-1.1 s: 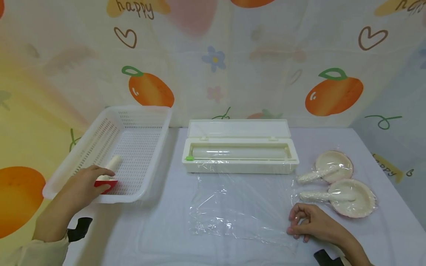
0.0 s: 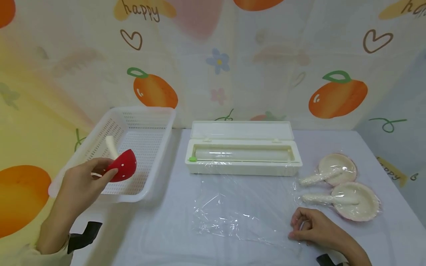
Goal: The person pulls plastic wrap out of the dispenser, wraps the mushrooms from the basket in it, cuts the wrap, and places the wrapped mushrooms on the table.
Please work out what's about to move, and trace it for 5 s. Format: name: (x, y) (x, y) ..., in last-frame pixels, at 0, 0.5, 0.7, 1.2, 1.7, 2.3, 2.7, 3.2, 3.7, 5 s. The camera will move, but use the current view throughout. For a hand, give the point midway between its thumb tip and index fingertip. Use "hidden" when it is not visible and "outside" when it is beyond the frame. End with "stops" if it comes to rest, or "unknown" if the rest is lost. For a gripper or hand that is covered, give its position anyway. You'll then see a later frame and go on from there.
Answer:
red-capped toy mushroom: (121, 163) (155, 168) (175, 177) (216, 188) (243, 192) (251, 197) (252, 192) (251, 192) (248, 191) (250, 184)
clear plastic wrap sheet: (244, 210) (244, 210) (245, 211) (245, 211) (252, 213) (261, 208) (257, 208) (250, 206) (247, 206) (249, 187)
left hand: (114, 168) (147, 174) (166, 180) (207, 184) (235, 186) (247, 185) (246, 182) (236, 194) (213, 226) (205, 186)
right hand: (288, 230) (288, 229) (288, 229) (288, 228) (288, 228) (287, 216) (288, 223) (284, 239) (284, 239) (293, 199)

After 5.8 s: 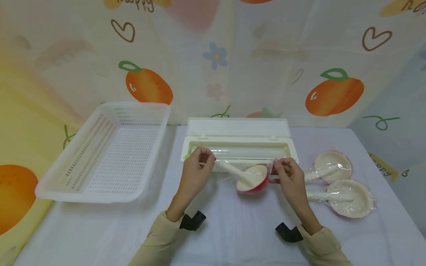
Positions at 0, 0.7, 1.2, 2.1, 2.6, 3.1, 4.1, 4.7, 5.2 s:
red-capped toy mushroom: (248, 178) (247, 182) (246, 184) (252, 170) (253, 166) (251, 162) (247, 144) (247, 141) (248, 141)
clear plastic wrap sheet: (243, 172) (243, 179) (242, 180) (241, 173) (241, 167) (241, 163) (239, 146) stops
left hand: (210, 157) (218, 174) (217, 175) (222, 170) (222, 168) (226, 170) (220, 149) (220, 143) (222, 144)
right hand: (271, 162) (261, 167) (257, 169) (255, 175) (254, 168) (253, 166) (254, 150) (255, 144) (257, 142)

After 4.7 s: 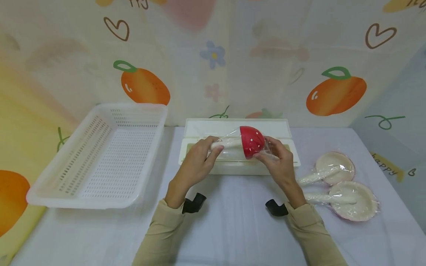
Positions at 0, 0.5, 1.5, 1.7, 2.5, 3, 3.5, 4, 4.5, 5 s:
red-capped toy mushroom: (246, 143) (248, 142) (247, 148) (245, 152) (244, 192) (247, 195) (245, 198) (245, 197) (242, 196) (241, 200)
clear plastic wrap sheet: (238, 145) (238, 145) (238, 150) (236, 153) (236, 190) (238, 192) (237, 191) (236, 191) (233, 190) (232, 192)
left hand: (219, 145) (220, 146) (216, 155) (215, 162) (217, 195) (217, 193) (200, 171) (199, 179) (181, 161) (187, 160)
right hand: (255, 146) (257, 144) (258, 145) (256, 149) (246, 190) (248, 191) (250, 198) (245, 195) (243, 197) (244, 199)

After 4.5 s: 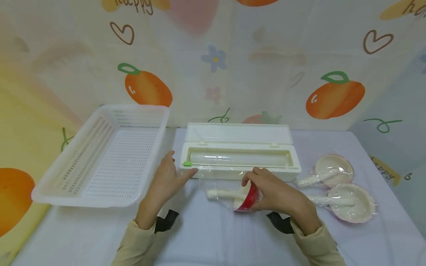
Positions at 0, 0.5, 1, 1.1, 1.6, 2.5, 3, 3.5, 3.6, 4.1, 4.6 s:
red-capped toy mushroom: (242, 197) (241, 200) (240, 201) (240, 201) (240, 200) (239, 197) (237, 200) (236, 206) stops
clear plastic wrap sheet: (233, 191) (232, 193) (231, 193) (231, 193) (231, 192) (230, 190) (228, 192) (225, 197) (224, 197) (226, 199) (223, 201)
left hand: (182, 162) (188, 161) (186, 162) (187, 165) (195, 176) (183, 169) (186, 175) (188, 175) (188, 174) (189, 173) (184, 173)
right hand: (242, 198) (244, 200) (244, 200) (244, 200) (243, 199) (242, 196) (234, 200) (234, 210) (234, 211) (201, 173) (184, 165)

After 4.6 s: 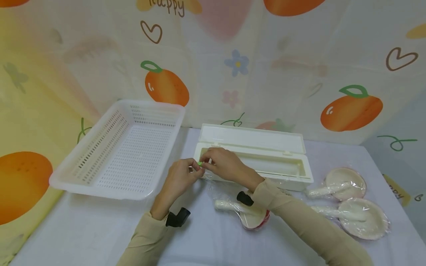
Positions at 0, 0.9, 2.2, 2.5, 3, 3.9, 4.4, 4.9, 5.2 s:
green slide cutter: (200, 163) (196, 164) (221, 166) (223, 167) (238, 169) (263, 172) (266, 172) (291, 175) (298, 176)
left hand: (197, 172) (193, 160) stops
right hand: (197, 164) (195, 165) (219, 169) (222, 169) (237, 171) (261, 174) (266, 174) (289, 178) (295, 179)

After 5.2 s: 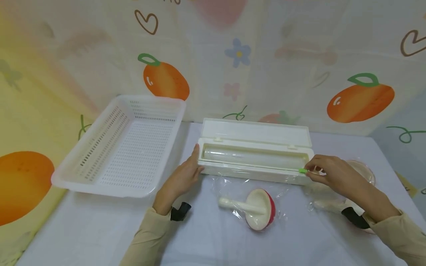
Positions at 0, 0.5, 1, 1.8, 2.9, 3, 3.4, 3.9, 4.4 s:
red-capped toy mushroom: (254, 208) (254, 208) (254, 208) (254, 208) (254, 208) (254, 208) (254, 208) (260, 204) (263, 199)
clear plastic wrap sheet: (249, 201) (249, 201) (249, 201) (249, 201) (255, 194) (255, 196) (256, 200) (257, 201) (260, 199)
green slide cutter: (303, 171) (305, 171) (308, 172) (316, 173) hidden hidden (313, 173) stops
left hand: (196, 156) (196, 155) (197, 155) (198, 155) (213, 162) (214, 162) (218, 165) (227, 171) (247, 196)
right hand: (300, 174) (304, 175) (307, 176) (315, 176) (290, 177) (289, 178) (281, 210) (277, 202) (277, 203)

